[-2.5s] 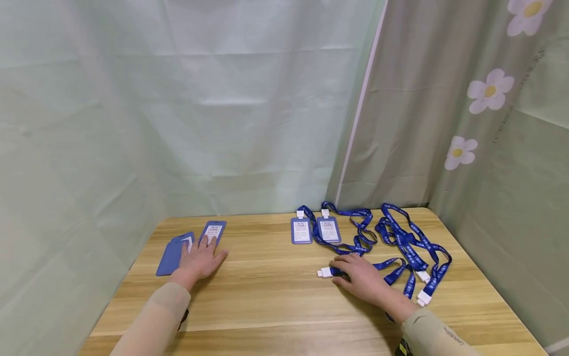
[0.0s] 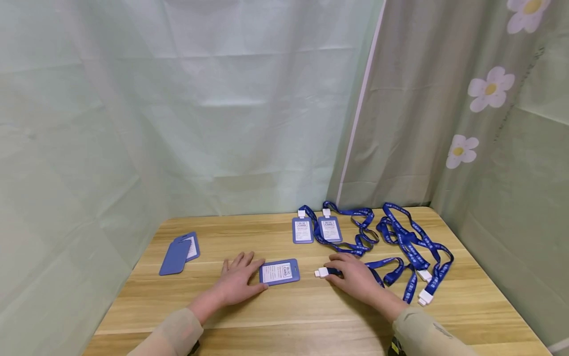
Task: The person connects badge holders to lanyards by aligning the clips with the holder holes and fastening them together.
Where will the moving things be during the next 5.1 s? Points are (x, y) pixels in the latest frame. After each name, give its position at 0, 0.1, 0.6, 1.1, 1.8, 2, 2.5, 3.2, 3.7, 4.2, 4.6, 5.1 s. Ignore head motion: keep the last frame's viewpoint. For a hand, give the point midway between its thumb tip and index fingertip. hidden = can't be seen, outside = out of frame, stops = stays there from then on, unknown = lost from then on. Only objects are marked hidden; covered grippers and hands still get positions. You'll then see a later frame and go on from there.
blue badge holder: (279, 272) (279, 272) (274, 275) hidden hidden hidden hidden hidden (275, 283) (276, 284) hidden hidden
blue lanyard with white clip: (379, 263) (378, 264) (372, 264) (369, 264) (363, 267) stops
right hand: (315, 272) (314, 273) (307, 273) (304, 275) (300, 279) stops

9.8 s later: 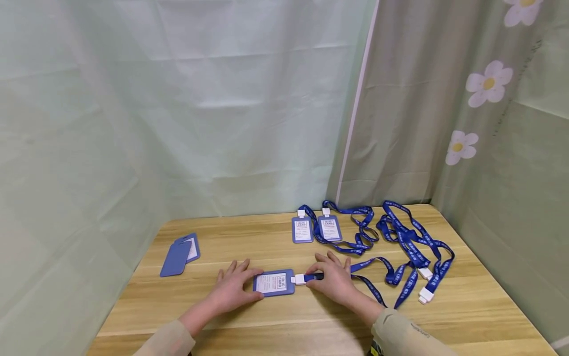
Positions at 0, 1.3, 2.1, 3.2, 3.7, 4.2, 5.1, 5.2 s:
blue badge holder: (273, 283) (236, 278) (244, 266) (246, 266) (250, 254) (253, 252) (256, 246) (257, 246)
blue lanyard with white clip: (359, 266) (323, 276) (304, 274) (318, 270) (305, 261) (311, 261) (306, 252) (306, 252)
left hand: (254, 284) (217, 287) (225, 276) (230, 293) (243, 279) (245, 278) (252, 271) (253, 270)
right hand: (297, 282) (306, 279) (286, 272) (333, 288) (312, 280) (321, 287) (323, 280) (323, 279)

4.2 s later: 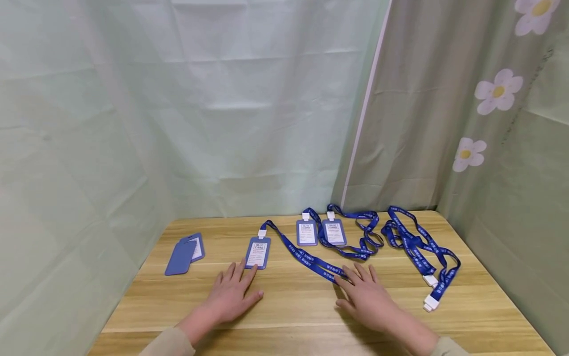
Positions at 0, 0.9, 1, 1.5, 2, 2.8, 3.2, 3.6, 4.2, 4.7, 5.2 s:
blue badge holder: (258, 253) (261, 248) (262, 247) (269, 241) hidden hidden (277, 237) stops
blue lanyard with white clip: (316, 264) (310, 255) (311, 255) (312, 252) (312, 252) (315, 254) stops
left hand: (249, 279) (256, 273) (257, 272) (265, 264) unknown
right hand: (325, 290) (327, 284) (327, 283) (328, 277) (329, 274) (329, 272) (342, 272) (368, 273) (411, 279) (428, 290) (418, 296)

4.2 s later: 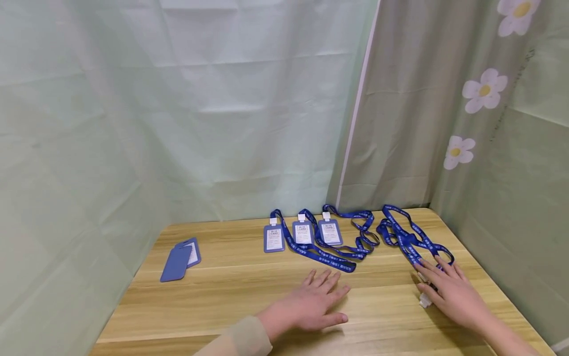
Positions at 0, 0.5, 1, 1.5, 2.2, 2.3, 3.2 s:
left hand: (340, 303) (372, 314) (383, 322) (382, 322) (379, 299) (379, 299) unknown
right hand: (407, 276) (423, 286) (414, 293) (404, 290) (429, 218) (433, 212) unknown

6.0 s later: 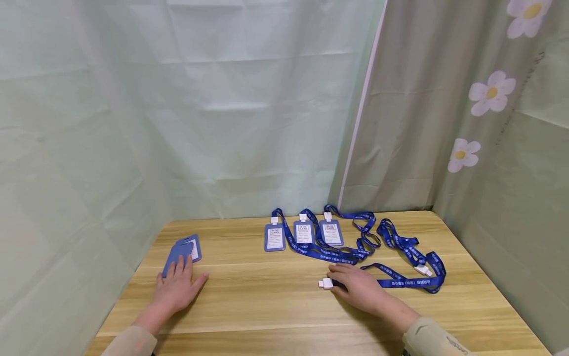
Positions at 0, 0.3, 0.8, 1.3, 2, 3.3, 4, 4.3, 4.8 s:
blue badge holder: (178, 258) (178, 259) (197, 260) (214, 262) (249, 270) (261, 273) (263, 271) (267, 271) (273, 285)
left hand: (186, 266) (183, 267) (199, 272) (214, 278) (239, 288) (244, 278) (244, 271) (248, 270) (255, 293)

